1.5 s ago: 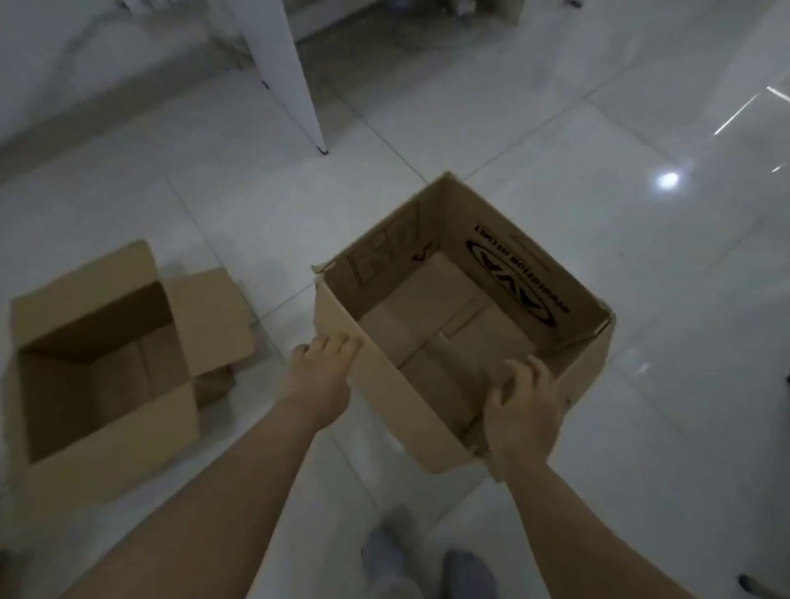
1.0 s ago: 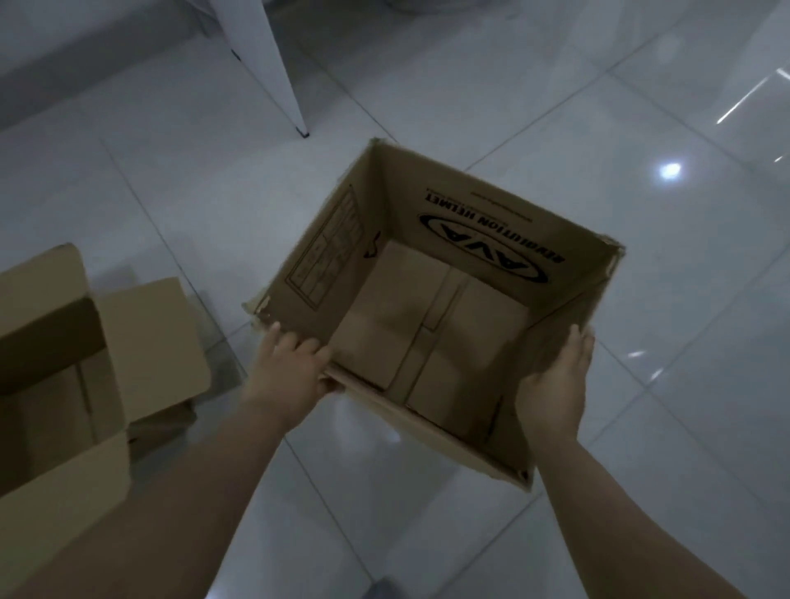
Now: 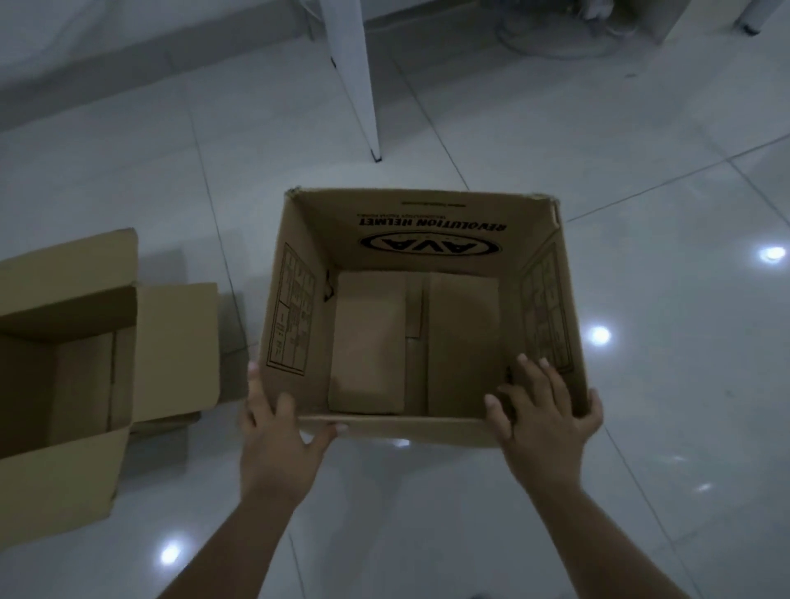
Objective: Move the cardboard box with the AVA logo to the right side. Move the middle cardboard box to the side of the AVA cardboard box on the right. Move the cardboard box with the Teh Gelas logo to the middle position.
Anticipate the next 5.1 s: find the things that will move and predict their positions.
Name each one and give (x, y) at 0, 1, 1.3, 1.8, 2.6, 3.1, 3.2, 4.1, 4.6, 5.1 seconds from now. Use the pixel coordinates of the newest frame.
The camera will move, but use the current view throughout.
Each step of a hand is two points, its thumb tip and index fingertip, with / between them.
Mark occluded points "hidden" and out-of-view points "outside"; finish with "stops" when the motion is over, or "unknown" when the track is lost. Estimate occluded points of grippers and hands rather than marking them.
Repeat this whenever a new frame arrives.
large AVA logo cardboard box: (420, 319) (394, 267) (393, 274) (208, 342) stops
plain brown cardboard box: (77, 383) (77, 383) (77, 383) (77, 383) (79, 372) (97, 360) (100, 359) (111, 387) (43, 413) (43, 413)
left hand: (342, 422)/(297, 415) (342, 378)/(318, 373) (339, 390)/(326, 367) (65, 482)/(74, 430) (36, 454)/(9, 457) (55, 434)/(41, 426) (58, 431)/(44, 424) (52, 480)/(40, 457) outside outside
right hand: (492, 400)/(503, 408) (456, 342)/(481, 316) (492, 342)/(492, 306) (168, 449)/(156, 422) (90, 412)/(127, 422) (118, 385)/(147, 397) (115, 388)/(146, 399) (138, 412)/(154, 389) outside outside

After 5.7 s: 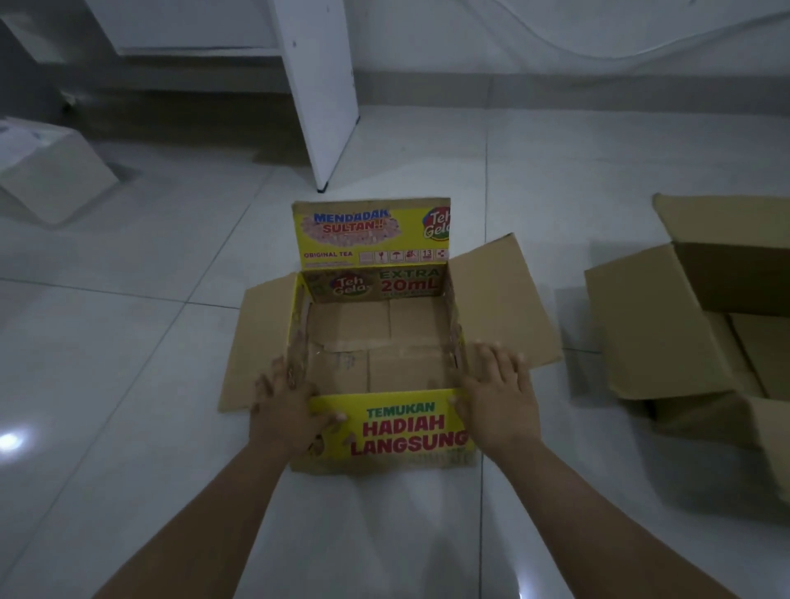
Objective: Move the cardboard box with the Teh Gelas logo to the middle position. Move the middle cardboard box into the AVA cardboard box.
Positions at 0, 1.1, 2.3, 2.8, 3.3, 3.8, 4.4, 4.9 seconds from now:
plain brown cardboard box: (716, 340) (716, 340) (717, 338) (768, 333) outside outside hidden hidden
yellow Teh Gelas cardboard box: (380, 346) (394, 317) (383, 311) stops
left hand: (344, 413)/(315, 383) (350, 371)/(325, 318) (635, 327)/(562, 333) (658, 258)/(638, 231) (693, 237)/(678, 188) outside unknown
right hand: (457, 391)/(454, 362) (485, 364)/(479, 329) outside outside outside outside unknown

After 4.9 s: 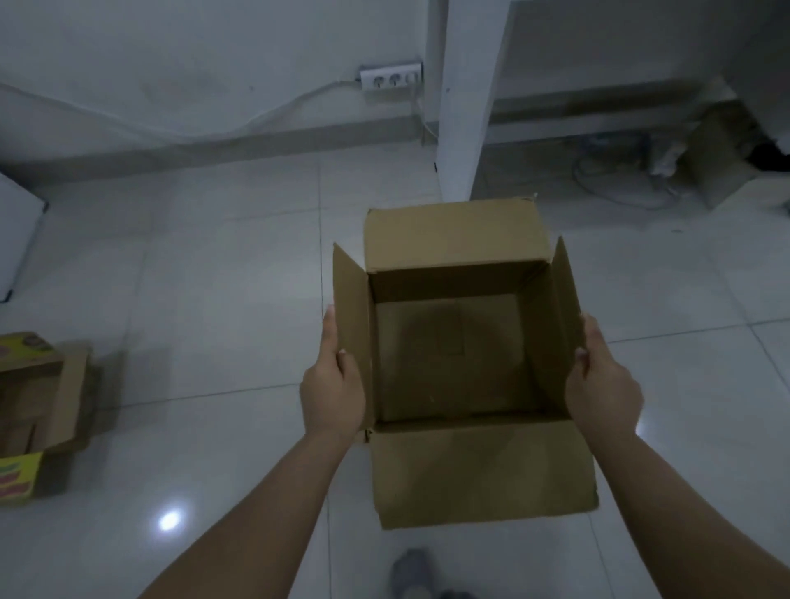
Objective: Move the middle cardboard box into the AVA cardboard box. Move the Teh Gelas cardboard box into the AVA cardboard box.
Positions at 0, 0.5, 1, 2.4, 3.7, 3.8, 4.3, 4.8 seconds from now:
yellow Teh Gelas cardboard box: (25, 410) (25, 410) (25, 410) (25, 410) (25, 410) (25, 410) (6, 421) outside
left hand: (335, 351)/(320, 307) (375, 365)/(360, 336) (382, 374)/(371, 346) outside outside outside outside outside
right hand: (585, 353)/(591, 316) (562, 357)/(562, 329) (535, 365)/(532, 338) outside (15, 429)/(31, 405) (41, 423)/(57, 397) (43, 400)/(70, 381) outside

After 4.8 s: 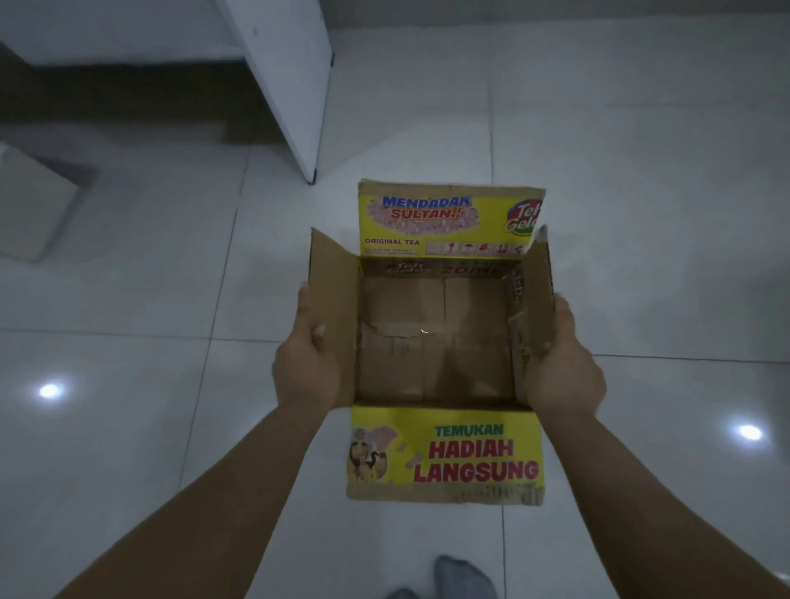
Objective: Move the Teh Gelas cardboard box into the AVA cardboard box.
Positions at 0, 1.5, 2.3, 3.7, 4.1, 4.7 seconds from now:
yellow Teh Gelas cardboard box: (438, 338) hidden outside outside outside outside

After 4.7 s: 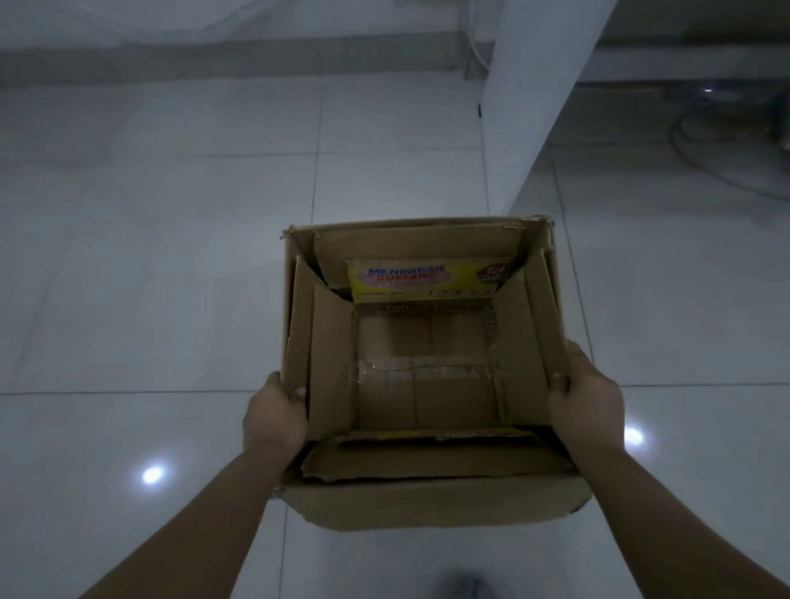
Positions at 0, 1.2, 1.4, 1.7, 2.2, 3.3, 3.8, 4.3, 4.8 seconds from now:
large AVA logo cardboard box: (427, 373) (390, 147) (399, 127) (406, 78) (407, 74) (419, 49) (424, 68) (427, 78) (420, 68)
plain brown cardboard box: (425, 358) (388, 136) (395, 114) (405, 67) (404, 63) (414, 47) (417, 63) (419, 75) (415, 63)
yellow Teh Gelas cardboard box: (426, 358) (385, 120) (391, 97) (400, 49) (398, 43) (404, 28) (403, 40) (403, 48) (402, 39)
left hand: (297, 386)/(291, 383) (286, 131)/(282, 122) (297, 105)/(294, 96) (307, 54)/(305, 45) (352, 64)/(334, 88) (349, 42)/(336, 41) (324, 56)/(320, 58) (325, 61)/(318, 56) (334, 48)/(309, 34)
right hand: (568, 380)/(564, 337) (486, 137)/(493, 96) (491, 117)/(498, 79) (503, 58)/(506, 19) (435, 69)/(444, 92) (457, 80)/(446, 79) (414, 44)/(413, 77) outside/(418, 10) (412, 50)/(426, 68)

